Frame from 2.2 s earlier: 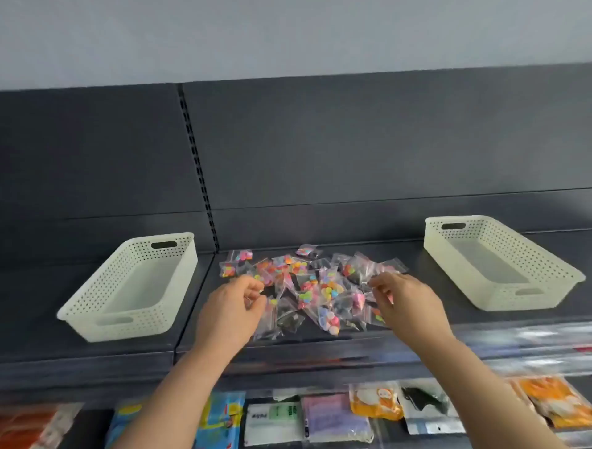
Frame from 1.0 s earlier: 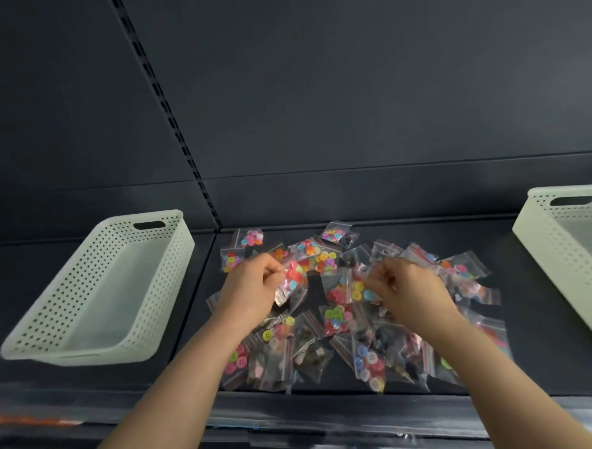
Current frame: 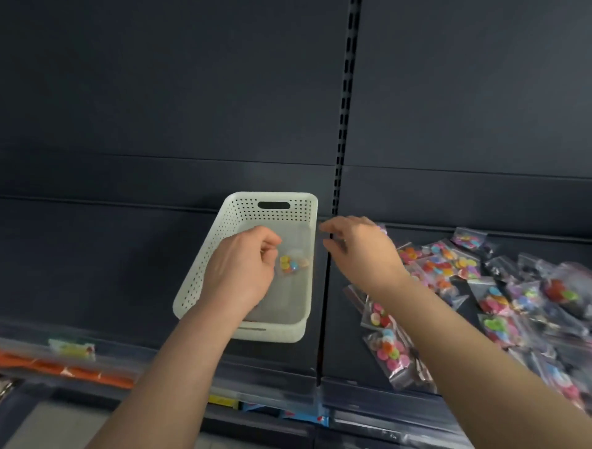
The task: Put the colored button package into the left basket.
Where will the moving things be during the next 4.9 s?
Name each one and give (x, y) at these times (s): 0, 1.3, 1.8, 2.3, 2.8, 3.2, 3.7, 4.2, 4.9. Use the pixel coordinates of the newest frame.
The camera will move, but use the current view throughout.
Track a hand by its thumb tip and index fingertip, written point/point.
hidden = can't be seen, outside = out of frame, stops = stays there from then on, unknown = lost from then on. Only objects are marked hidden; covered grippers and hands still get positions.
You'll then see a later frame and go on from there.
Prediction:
bag of pink and cream buttons: (377, 316) (363, 278) (260, 292) stops
bag of mixed color buttons: hidden (395, 297) (305, 252) (298, 260) (291, 268) (291, 268) (291, 268) (291, 268) hidden
clear bag of metallic buttons: hidden hidden (364, 291) (364, 291) (364, 291) (380, 301) (424, 294) (483, 285) outside
bag of black and white buttons: hidden hidden hidden hidden hidden hidden (372, 281) (582, 283) outside
left hand: (270, 243)/(280, 237) (369, 264)/(365, 261) (238, 275)/(245, 260) (314, 253)/(321, 245) (411, 313)/(395, 308) (414, 314)/(391, 308) (357, 260)/(362, 246) (519, 278)/(531, 279) outside
right hand: (329, 238)/(321, 226) (399, 277)/(399, 270) (317, 238)/(308, 234) (389, 256)/(373, 254) (466, 317)/(465, 318) (465, 307)/(450, 301) (372, 284)/(378, 272) outside outside

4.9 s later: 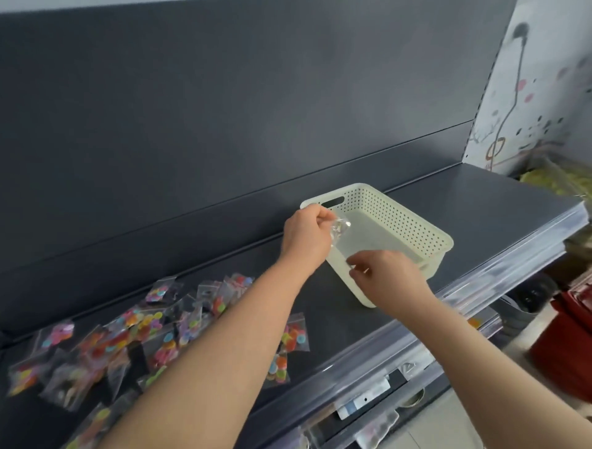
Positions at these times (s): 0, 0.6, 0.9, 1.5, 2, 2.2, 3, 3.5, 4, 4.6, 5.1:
clear bag of metallic buttons: (339, 228) (336, 257) (336, 257) hidden hidden hidden hidden hidden hidden hidden hidden
bag of black and white buttons: (307, 278) (371, 268) (371, 268) (371, 268) (371, 268) (371, 268) (371, 268) (371, 268) (371, 268) hidden hidden
small bag of dark buttons: hidden hidden hidden (205, 327) (270, 255) (325, 276) (325, 276) (325, 276) (325, 276) hidden hidden
clear bag of dark buttons: hidden hidden hidden (201, 320) (212, 291) (256, 262) (333, 257) (333, 257) (333, 257) hidden hidden
bag of pink and yellow buttons: hidden hidden hidden hidden hidden hidden hidden hidden (177, 318) outside outside
bag of pink and red buttons: hidden (263, 334) (263, 334) (263, 334) (263, 334) (263, 334) (263, 334) (262, 323) (228, 297) outside outside
left hand: (321, 220)/(334, 218) (199, 297)/(205, 292) (177, 370)/(174, 345) (207, 323)/(186, 310) (210, 295)/(204, 289) (251, 266)/(253, 265) (216, 290)/(220, 286) (209, 316)/(212, 319) (179, 304)/(166, 310) outside outside
right hand: (352, 265)/(345, 260) (254, 291)/(245, 284) (214, 335)/(208, 326) (228, 332)/(224, 328) (298, 228)/(299, 230) (347, 238)/(341, 238) (288, 270)/(277, 272) (254, 332)/(255, 303) (218, 296)/(222, 279) outside outside

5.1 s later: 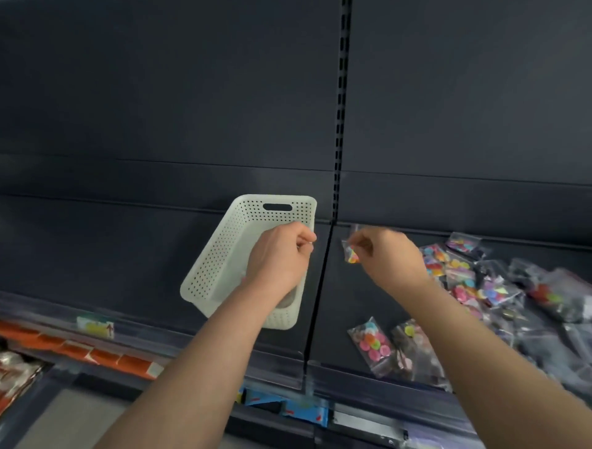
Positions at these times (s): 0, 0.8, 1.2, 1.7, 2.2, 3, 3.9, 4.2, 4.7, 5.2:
bag of pink and red buttons: (318, 255) (289, 263) (289, 263) hidden hidden hidden hidden hidden hidden hidden
bag of mostly pink buttons: (373, 344) (383, 309) (389, 309) (287, 270) hidden hidden hidden hidden hidden hidden
bag of yellow and orange buttons: (411, 333) (418, 328) (429, 287) (363, 256) (286, 264) (286, 264) hidden hidden hidden hidden
clear bag of metal buttons: hidden hidden hidden (395, 291) (395, 294) (395, 298) (445, 246) (434, 261) (584, 261) outside
clear bag of black buttons: hidden hidden hidden (425, 320) (425, 320) (425, 320) (425, 320) (430, 324) outside outside
left hand: (309, 240)/(317, 235) (379, 299)/(379, 281) (389, 296)/(382, 287) (263, 247)/(278, 244) (265, 241)/(272, 235) (401, 289)/(397, 267) (430, 231)/(427, 236) (423, 242)/(419, 243) (575, 248)/(586, 251) outside
right hand: (361, 243)/(351, 240) (431, 318)/(419, 307) (440, 287)/(450, 290) (372, 248)/(377, 243) (295, 244)/(296, 234) (476, 289)/(462, 284) (481, 284)/(474, 270) (454, 325)/(433, 307) outside outside

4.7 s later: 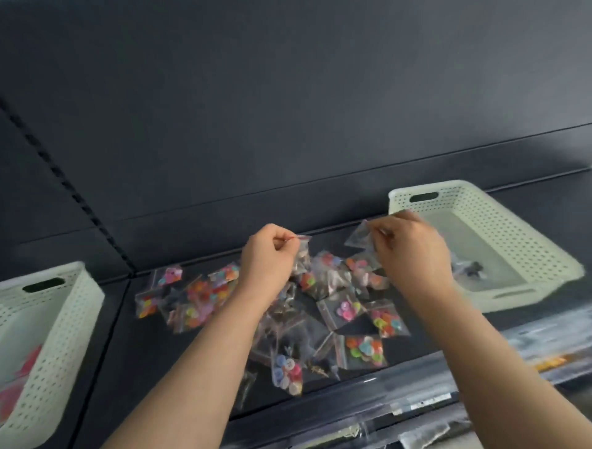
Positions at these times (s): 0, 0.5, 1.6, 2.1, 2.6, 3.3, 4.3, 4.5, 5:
clear bag of metal buttons: (301, 250) (451, 249) (446, 246) (446, 246) (446, 246) hidden hidden hidden hidden
clear bag of black buttons: (363, 236) (489, 271) (489, 271) (489, 271) (489, 271) hidden hidden hidden hidden
clear bag of gray buttons: hidden hidden (298, 321) (266, 282) (247, 274) (443, 231) (450, 248) stops
small bag of black buttons: hidden hidden hidden (306, 324) (296, 278) (463, 257) (470, 269) stops
bag of pink, yellow and blue buttons: (365, 262) (365, 262) (365, 262) (365, 262) (365, 262) (365, 262) (365, 262) (368, 262) (292, 246)
bag of orange and pink buttons: (375, 280) (375, 280) (375, 280) (375, 280) (375, 280) (375, 280) (375, 280) (373, 293) (330, 264)
left hand: (292, 241)/(295, 242) (433, 226)/(445, 223) (309, 312)/(308, 305) (252, 278)/(255, 281) (245, 271)/(238, 267) (439, 227)/(438, 204) (342, 256)/(337, 250) (368, 255)/(353, 249) (287, 244)/(284, 244)
right hand: (376, 227)/(369, 224) (496, 246)/(472, 238) (356, 296)/(344, 297) (309, 339)/(307, 317) (306, 281)/(303, 284) (483, 242)/(469, 238) (378, 272)/(374, 261) (371, 277)/(377, 270) (339, 255)/(336, 247)

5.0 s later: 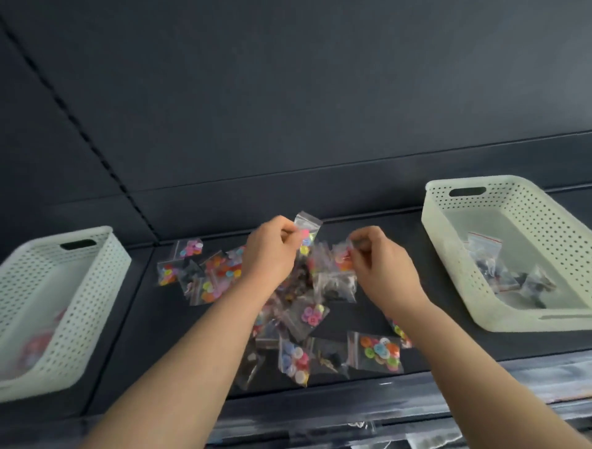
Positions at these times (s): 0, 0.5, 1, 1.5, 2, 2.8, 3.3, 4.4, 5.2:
bag of pink, yellow and blue buttons: (305, 233) (53, 290) (35, 321) (17, 350) (17, 350) (17, 350) (17, 350) (17, 350) hidden
bag of orange and pink buttons: (343, 256) (143, 284) (67, 309) (67, 309) (67, 309) hidden hidden hidden hidden
bag of bright multicolor buttons: hidden hidden hidden (219, 259) (207, 254) (43, 286) hidden (32, 316) hidden
bag of orange and yellow buttons: hidden hidden hidden (214, 284) (234, 274) (149, 275) (77, 311) (77, 311) hidden
zip bag of dark metal buttons: hidden hidden hidden hidden hidden hidden (154, 287) (190, 298) (346, 261)
bag of pale and dark buttons: hidden (199, 369) (199, 369) (199, 369) (199, 369) hidden hidden (192, 369) (381, 249)
left hand: (299, 231)/(297, 231) (3, 301)/(23, 289) outside (166, 270)/(174, 265) (201, 254)/(196, 258) (22, 288)/(26, 274) outside (180, 291)/(178, 283) (307, 247)/(305, 243)
right hand: (354, 248)/(352, 239) (138, 267)/(139, 265) (51, 275)/(49, 269) (232, 281)/(228, 271) (236, 271)/(236, 264) (131, 271)/(140, 271) (35, 283)/(50, 266) (194, 351)/(203, 339) (407, 235)/(391, 223)

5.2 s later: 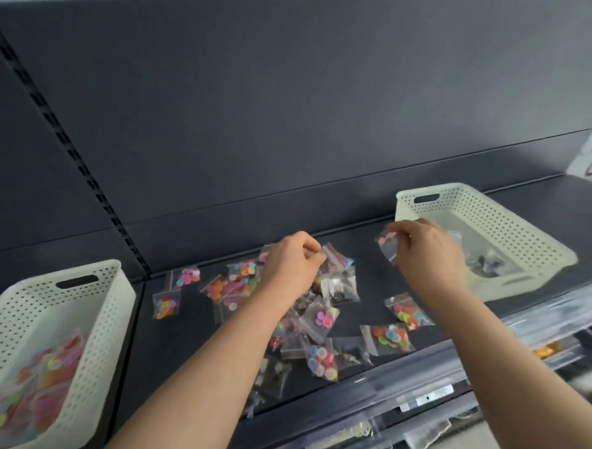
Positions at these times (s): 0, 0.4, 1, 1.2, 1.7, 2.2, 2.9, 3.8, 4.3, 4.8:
zip bag of dark metal buttons: (352, 263) (425, 234) (445, 240) (451, 242) (451, 242) (451, 242) (451, 242) hidden hidden hidden
bag of pale and dark buttons: (389, 243) (475, 254) (485, 258) (489, 259) hidden hidden hidden hidden hidden hidden
bag of red and green buttons: (317, 274) (317, 274) (317, 274) (317, 274) (317, 274) (317, 274) (301, 261) (84, 307) (16, 375) outside
bag of orange and blue buttons: (337, 257) (337, 257) (337, 257) (337, 257) (337, 257) (337, 257) (340, 260) (152, 299) (65, 359) (65, 359)
left hand: (322, 252)/(319, 249) (421, 226)/(423, 224) (391, 226)/(394, 222) (326, 244)/(332, 239) (305, 285)/(309, 265) (307, 266)/(308, 248) (299, 259)/(288, 243) (61, 305)/(49, 291) (27, 332)/(33, 317) (172, 296)/(184, 270)
right hand: (405, 231)/(389, 224) (484, 247)/(469, 239) (454, 232)/(436, 228) (407, 242)/(389, 237) (349, 284)/(344, 267) (347, 284)/(343, 269) (352, 256)/(348, 251) (160, 278)/(156, 275) (114, 296)/(100, 296) (241, 293)/(228, 287)

